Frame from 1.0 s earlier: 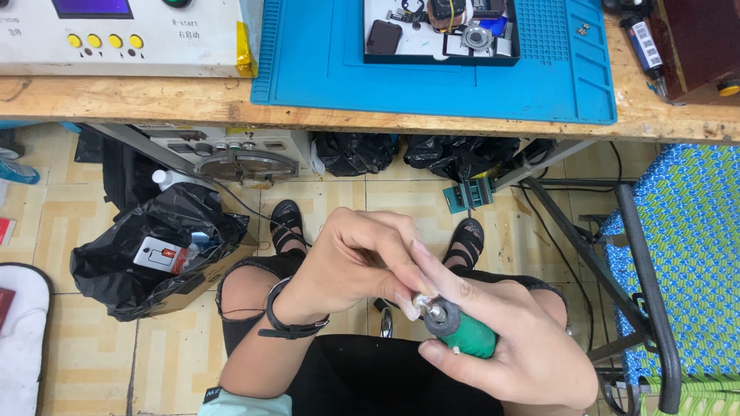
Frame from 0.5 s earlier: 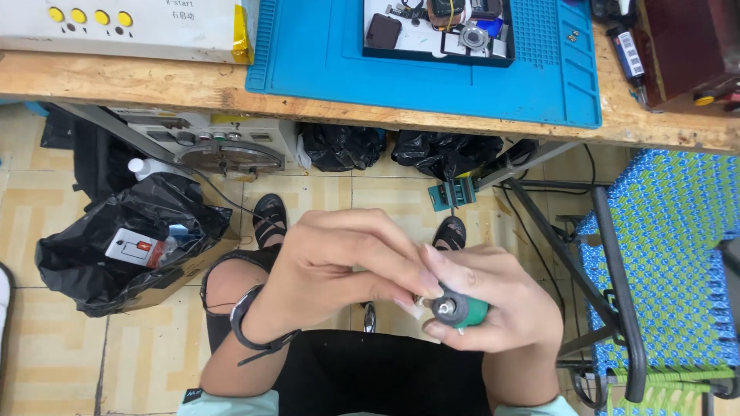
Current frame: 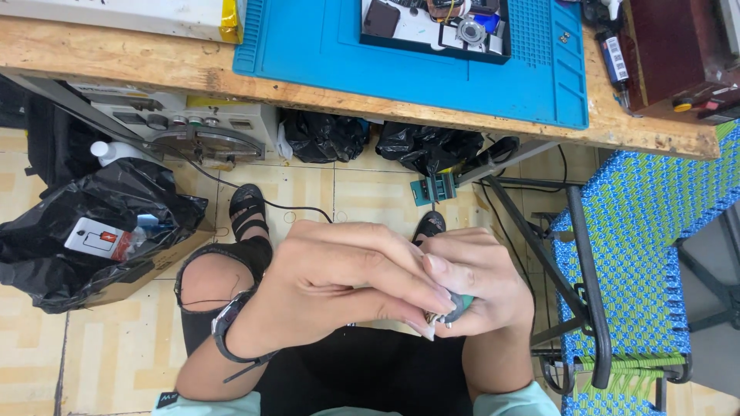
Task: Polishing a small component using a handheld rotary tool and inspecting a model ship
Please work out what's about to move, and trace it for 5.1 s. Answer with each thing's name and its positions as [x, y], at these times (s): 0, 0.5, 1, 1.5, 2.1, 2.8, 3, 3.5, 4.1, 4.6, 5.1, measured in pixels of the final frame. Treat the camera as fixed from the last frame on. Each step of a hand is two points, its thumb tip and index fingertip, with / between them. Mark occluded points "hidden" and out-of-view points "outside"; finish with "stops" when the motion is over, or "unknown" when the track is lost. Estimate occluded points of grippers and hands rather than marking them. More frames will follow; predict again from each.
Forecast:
small silvery metal component: [431, 317] [441, 319] [439, 319] [442, 326] [436, 293] [430, 283] [428, 279] [430, 275] stops
left hand: [428, 322]/[440, 305] [437, 328]/[445, 308] [434, 322]/[445, 305] [438, 330]/[446, 310] [428, 294]/[438, 279] [428, 286]/[430, 271] [426, 279]/[428, 265] [423, 274]/[430, 265] [421, 270]/[428, 262] stops
right hand: [433, 329]/[428, 263] [432, 330]/[430, 263] [431, 327]/[429, 257] [434, 333]/[431, 266] [419, 326]/[429, 241] [416, 325]/[426, 232] [417, 321]/[425, 226] [418, 320]/[428, 223] stops

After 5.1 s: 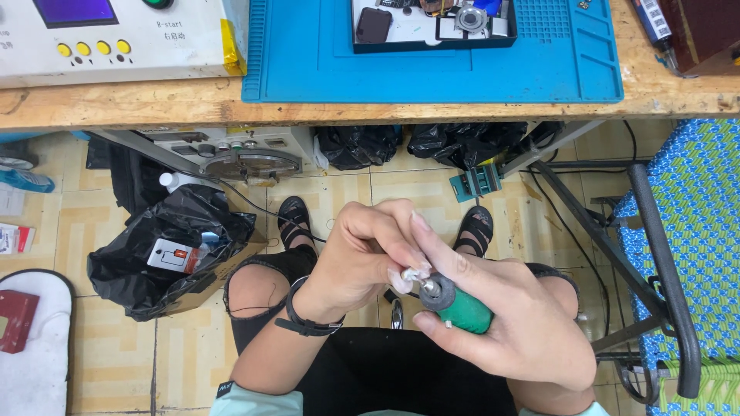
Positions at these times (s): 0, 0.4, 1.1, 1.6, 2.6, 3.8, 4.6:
green handheld rotary tool: [458, 306] [457, 305] [457, 310] [459, 322] [457, 318] [456, 314] [483, 341]
small silvery metal component: [413, 274] [413, 274] [405, 278] [400, 293] [408, 287] [410, 284] [400, 329]
left hand: [403, 275]/[414, 261] [404, 277]/[413, 262] [408, 276]/[409, 267] [410, 285]/[401, 282] [396, 289]/[410, 274] [396, 285]/[410, 271] [391, 329]/[399, 308]
right hand: [416, 321]/[419, 220] [417, 323]/[418, 222] [416, 327]/[415, 224] [421, 337]/[411, 240] [420, 335]/[409, 236] [415, 330]/[411, 226] [440, 359]/[421, 253]

